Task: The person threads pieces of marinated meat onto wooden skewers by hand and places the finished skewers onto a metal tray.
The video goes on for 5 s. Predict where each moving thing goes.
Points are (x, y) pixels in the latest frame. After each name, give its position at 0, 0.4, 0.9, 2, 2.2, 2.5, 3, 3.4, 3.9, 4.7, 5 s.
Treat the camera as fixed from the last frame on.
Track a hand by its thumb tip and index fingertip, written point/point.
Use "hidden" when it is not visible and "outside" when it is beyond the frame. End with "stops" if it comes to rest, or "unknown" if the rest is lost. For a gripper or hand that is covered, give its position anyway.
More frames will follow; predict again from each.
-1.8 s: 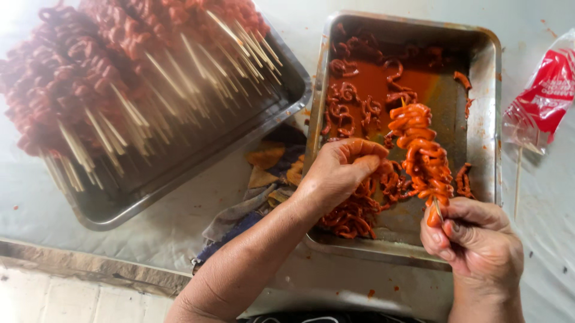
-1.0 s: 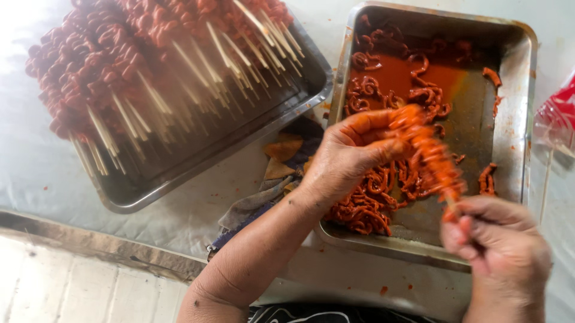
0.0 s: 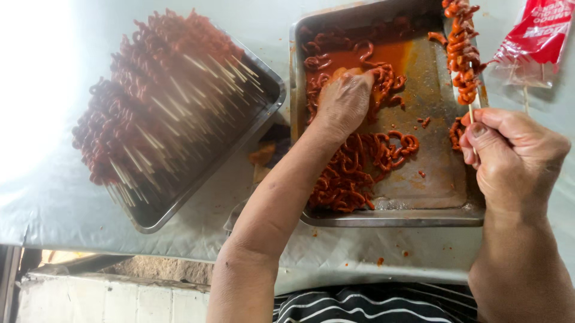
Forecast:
wooden skewer threaded with red meat: (462, 52) (463, 66) (457, 68) (384, 111) (381, 115) (367, 115) (365, 120) (372, 118) (380, 125) (366, 120) (363, 123)
curly strip of marinated meat: hidden hidden (377, 90) (302, 85) (303, 84) (308, 85) (311, 91) (310, 93) (319, 98) (314, 86) (318, 85)
left hand: (358, 83)/(364, 86) (366, 78)/(379, 70) (378, 90)/(382, 79) (293, 93)/(304, 80) (299, 94)/(310, 84) (304, 95)/(313, 86) (310, 98)/(321, 89) (309, 99)/(320, 90) (323, 108)/(328, 99) (306, 94)/(308, 79) (309, 95)/(312, 79)
right hand: (471, 122)/(470, 117) (475, 127)/(471, 120) (472, 123)/(467, 120) (438, 160)/(436, 154) (434, 160)/(433, 155) (436, 161)/(433, 155) (442, 163)/(435, 156) (452, 164)/(447, 158) (456, 163)/(446, 157) (439, 163)/(434, 159) (441, 163)/(435, 158)

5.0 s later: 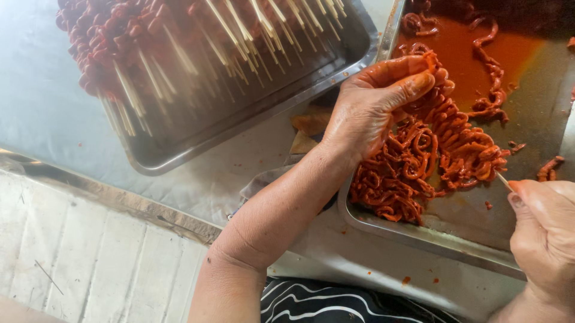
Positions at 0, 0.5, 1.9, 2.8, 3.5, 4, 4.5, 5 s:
wooden skewer threaded with red meat: (458, 132) (482, 124) (468, 131) (474, 131) (465, 130) (464, 135) (463, 137) (465, 131)
curly strip of marinated meat: (435, 72) (445, 85) (437, 90) (440, 92) (436, 89) (440, 93) (441, 95) (444, 91)
left hand: (420, 80)/(427, 61) (422, 82)/(432, 91) (420, 88)/(427, 83) (428, 96)/(437, 79) (423, 85)/(423, 69) (424, 87)/(425, 75) (424, 91)/(427, 81) (431, 96)/(433, 74)

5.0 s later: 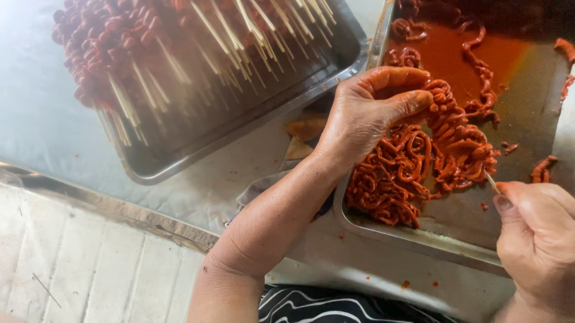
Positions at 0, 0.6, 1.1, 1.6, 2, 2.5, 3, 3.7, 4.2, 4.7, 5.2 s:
wooden skewer threaded with red meat: (458, 130) (455, 129) (477, 129) (510, 115) (545, 107) outside outside (544, 96) (502, 111) (537, 104) (533, 104)
left hand: (423, 96)/(425, 73) (412, 85)/(415, 69) (398, 89)/(405, 66) (397, 87)/(404, 69) (382, 109)/(389, 114) (447, 34)/(463, 29) (404, 57)/(411, 62) (449, 106)/(455, 95) (410, 80)/(410, 65) (424, 86)/(437, 55) (401, 93)/(399, 95)
right hand: (502, 199)/(501, 194) (502, 199)/(503, 194) (511, 202)/(512, 200) (533, 209)/(541, 202) (557, 199)/(558, 194) outside outside (572, 190)/(572, 189) (546, 193)/(549, 189) (560, 204)/(553, 194) (562, 195)/(563, 191)

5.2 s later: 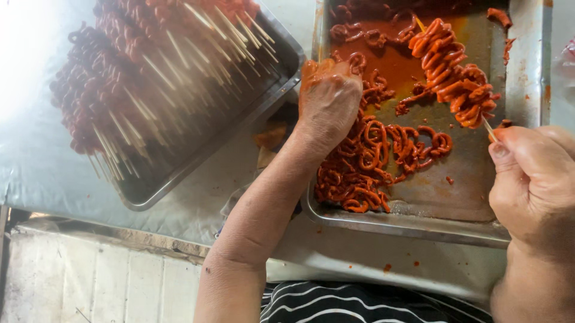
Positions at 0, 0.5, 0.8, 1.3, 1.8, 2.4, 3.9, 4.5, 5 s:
wooden skewer threaded with red meat: (452, 74) (452, 73) (440, 88) (424, 117) (410, 115) (410, 115) (406, 115) (404, 114) (396, 114)
curly strip of marinated meat: hidden (368, 90) (352, 92) (348, 78) (359, 83) (362, 81) (358, 81) (362, 80) (365, 79)
left hand: (346, 89)/(346, 91) (360, 86)/(365, 67) (342, 83)/(348, 70) (334, 75)/(338, 59) (345, 81)/(346, 67) (351, 82)/(351, 71) (345, 78)/(353, 69) stops
right hand: (501, 150)/(501, 146) (498, 155)/(499, 147) (491, 162)/(491, 157) (485, 172)/(483, 166) (488, 173)/(484, 168) (483, 172)/(480, 167) (479, 171)/(478, 165) (474, 170)/(472, 166) (454, 166)/(455, 161)

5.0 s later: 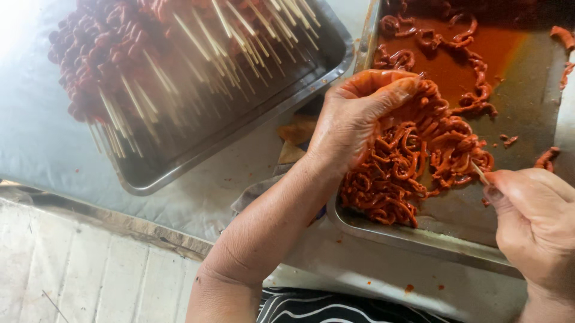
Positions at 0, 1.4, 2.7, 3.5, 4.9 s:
wooden skewer threaded with red meat: (445, 128) (454, 136) (440, 128) (462, 124) outside
curly strip of marinated meat: (422, 86) (411, 101) hidden hidden hidden
left hand: (403, 86)/(412, 75) (409, 97)/(421, 95) (452, 144)/(458, 123) (433, 169)/(454, 138) (502, 195)/(525, 144)
right hand: (491, 189)/(493, 184) (501, 197)/(502, 191) (507, 192)/(497, 185) (501, 208)/(501, 193) (403, 95)/(394, 84)

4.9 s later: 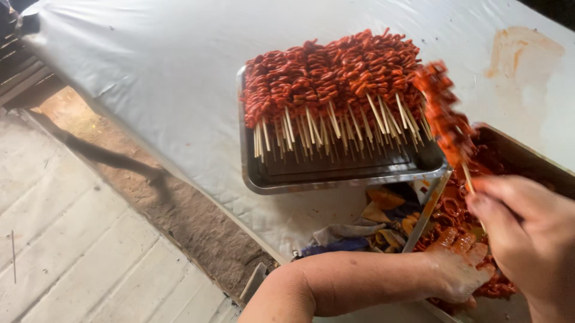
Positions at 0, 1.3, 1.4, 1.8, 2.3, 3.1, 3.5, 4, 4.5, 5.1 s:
wooden skewer threaded with red meat: (445, 115) (432, 64) (432, 64) (432, 64) hidden hidden hidden hidden hidden hidden
left hand: (469, 308)/(491, 273) (492, 317)/(515, 286) (490, 317)/(512, 286) outside/(510, 294) (476, 305)/(503, 274) (481, 302)/(510, 272) (486, 278)/(489, 280) (532, 258)/(539, 253) (478, 285)/(487, 289) (556, 278)/(565, 272)
right hand: (479, 203)/(473, 193) (342, 193)/(336, 187) (327, 271)/(320, 264) outside outside outside outside outside outside outside

